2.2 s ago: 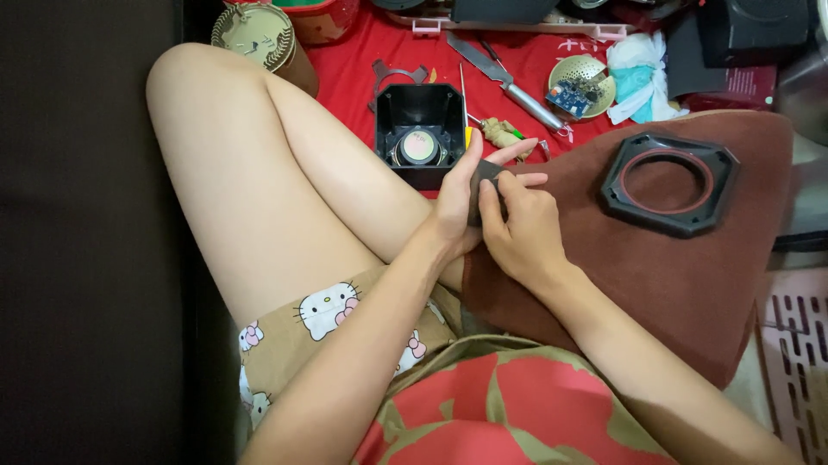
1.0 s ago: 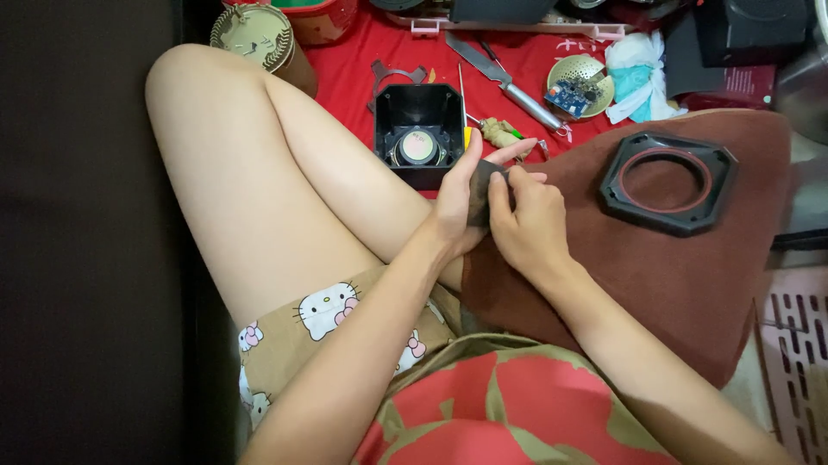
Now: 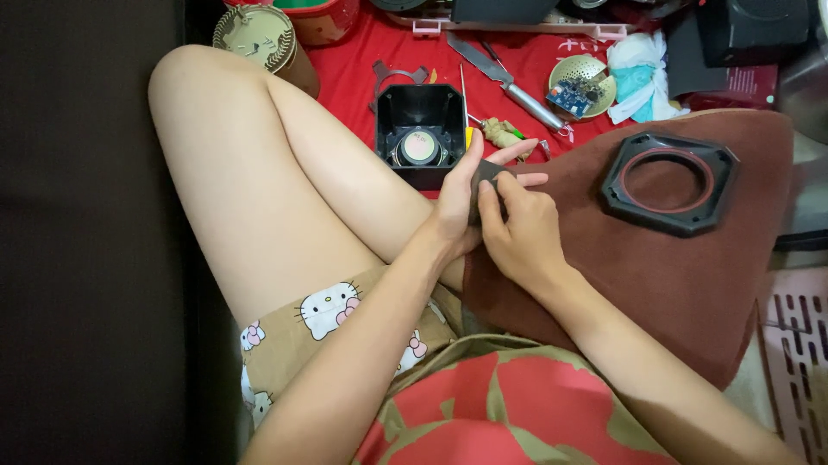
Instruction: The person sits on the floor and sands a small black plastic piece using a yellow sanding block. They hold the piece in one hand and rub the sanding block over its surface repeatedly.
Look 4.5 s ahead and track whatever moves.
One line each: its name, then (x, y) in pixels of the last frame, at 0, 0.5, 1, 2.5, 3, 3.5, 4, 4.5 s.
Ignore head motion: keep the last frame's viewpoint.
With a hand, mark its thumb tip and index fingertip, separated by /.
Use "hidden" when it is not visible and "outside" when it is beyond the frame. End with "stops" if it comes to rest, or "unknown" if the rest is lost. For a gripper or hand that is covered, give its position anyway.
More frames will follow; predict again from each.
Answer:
right hand: (487, 184)/(499, 212) (495, 175)/(508, 202) (482, 186)/(499, 213) (497, 178)/(507, 207) (497, 178)/(509, 207) (501, 175)/(509, 206) (487, 181)/(495, 210) (498, 175)/(509, 204)

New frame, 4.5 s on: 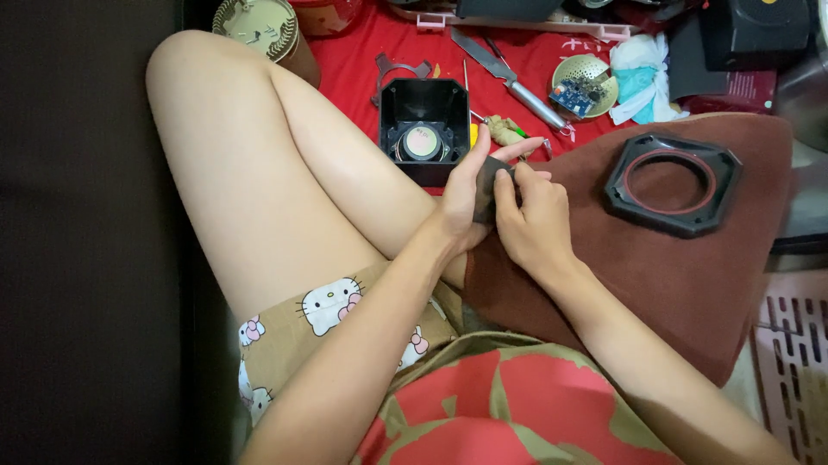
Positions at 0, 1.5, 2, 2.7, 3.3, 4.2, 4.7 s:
right hand: (504, 172)/(514, 201) (488, 183)/(498, 212) (498, 175)/(506, 208) (505, 173)/(514, 204) (498, 177)/(509, 209) (485, 180)/(498, 210) (506, 173)/(515, 204)

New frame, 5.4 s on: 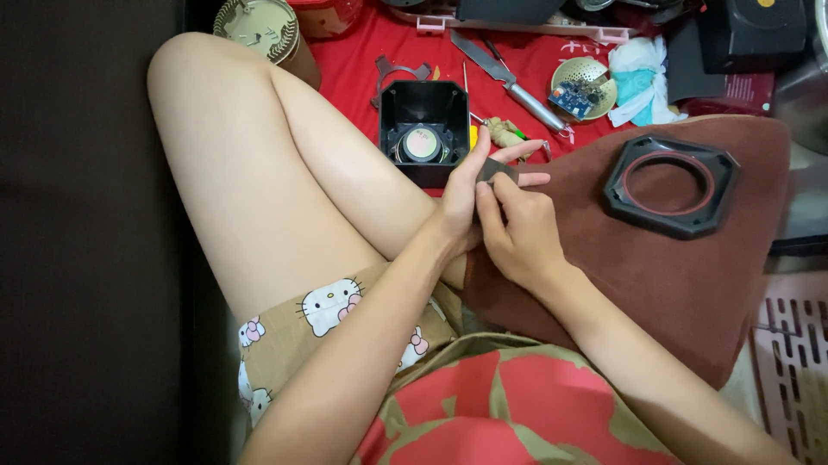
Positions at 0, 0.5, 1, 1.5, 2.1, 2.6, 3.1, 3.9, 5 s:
right hand: (484, 184)/(495, 213) (483, 181)/(497, 213) (500, 174)/(513, 204) (487, 180)/(501, 206) (499, 174)/(512, 201) (503, 173)/(515, 202) (494, 176)/(506, 203) (507, 171)/(518, 203) (502, 176)/(512, 203)

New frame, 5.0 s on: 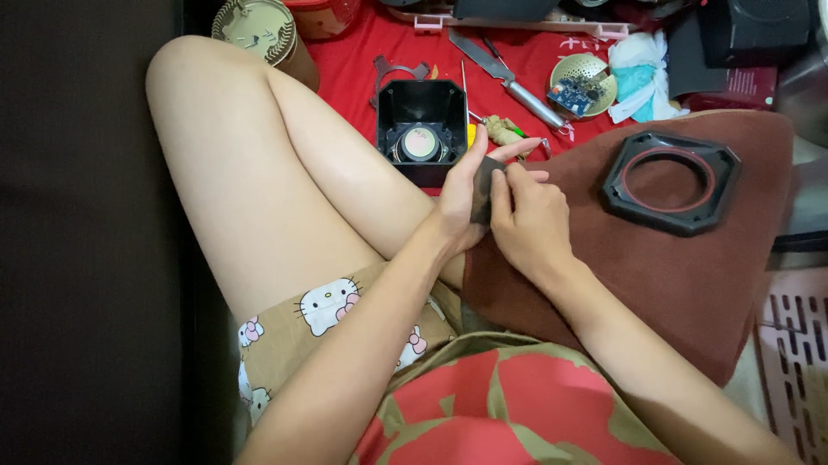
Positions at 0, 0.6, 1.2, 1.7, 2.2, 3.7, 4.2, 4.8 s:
yellow sanding block: hidden hidden hidden (512, 161) (508, 182) (531, 181) (539, 177) (536, 174)
left hand: (479, 126)/(536, 139) (484, 125)/(545, 129) (471, 120)/(543, 128) (465, 141)/(514, 149) (467, 126)/(530, 151) (456, 119)/(543, 135) stops
right hand: (499, 174)/(510, 201) (518, 164)/(523, 188) (512, 163)/(522, 186) (504, 158)/(506, 176) (482, 176)/(496, 167) (518, 157)/(538, 162) (527, 155)/(541, 158) (521, 159)/(536, 159)

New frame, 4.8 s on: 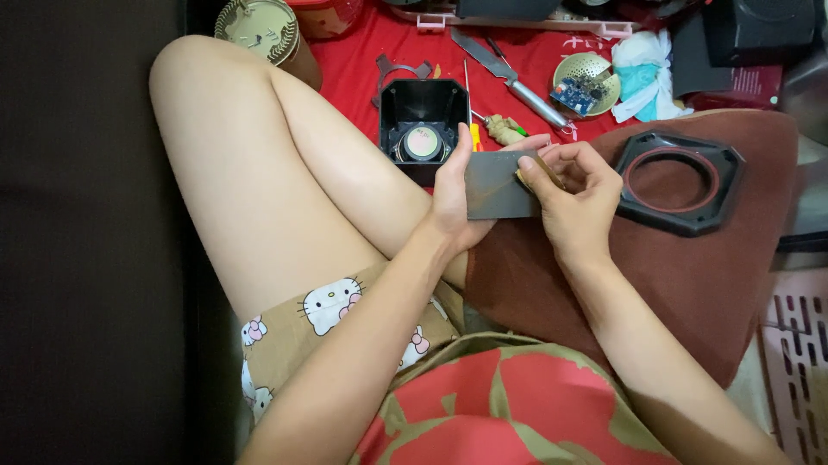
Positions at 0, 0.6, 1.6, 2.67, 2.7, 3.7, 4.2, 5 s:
yellow sanding block: (538, 174) (546, 171) (550, 170) (545, 172) (544, 173) (542, 172) (530, 176) (512, 188)
left hand: (458, 119)/(546, 136) (462, 121)/(547, 139) (467, 121)/(552, 141) (489, 136)/(545, 165) (492, 136)/(547, 167) (477, 127)/(543, 157) (490, 138)/(542, 167) (473, 127)/(539, 158)
right hand: (524, 159)/(539, 159) (532, 155)/(542, 157) (540, 152)/(551, 157) (536, 149)/(548, 157) (535, 150)/(547, 158) (534, 149)/(547, 155) (516, 156)/(535, 163) (495, 169)/(514, 171)

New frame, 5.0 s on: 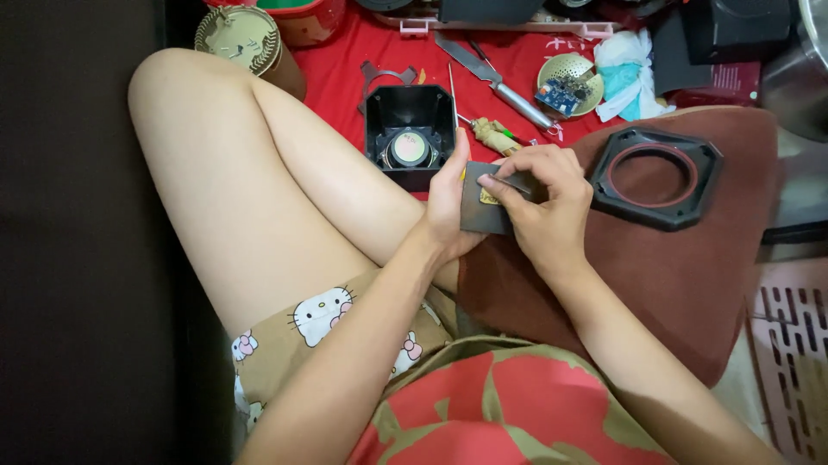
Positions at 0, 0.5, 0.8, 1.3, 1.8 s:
flat dark gray plastic piece: (495, 200) (496, 198) (494, 197) (547, 169) (508, 121)
yellow sanding block: (498, 192) (492, 201) (512, 182) (567, 162) (515, 116)
left hand: (458, 132)/(525, 161) (487, 120)/(530, 145) (507, 153)/(507, 169) (568, 190)/(573, 133) (514, 112)/(498, 86)
right hand: (481, 174)/(500, 175) (483, 192)/(497, 183) (502, 183)/(523, 155) (590, 166)/(601, 148) (700, 190)/(707, 175)

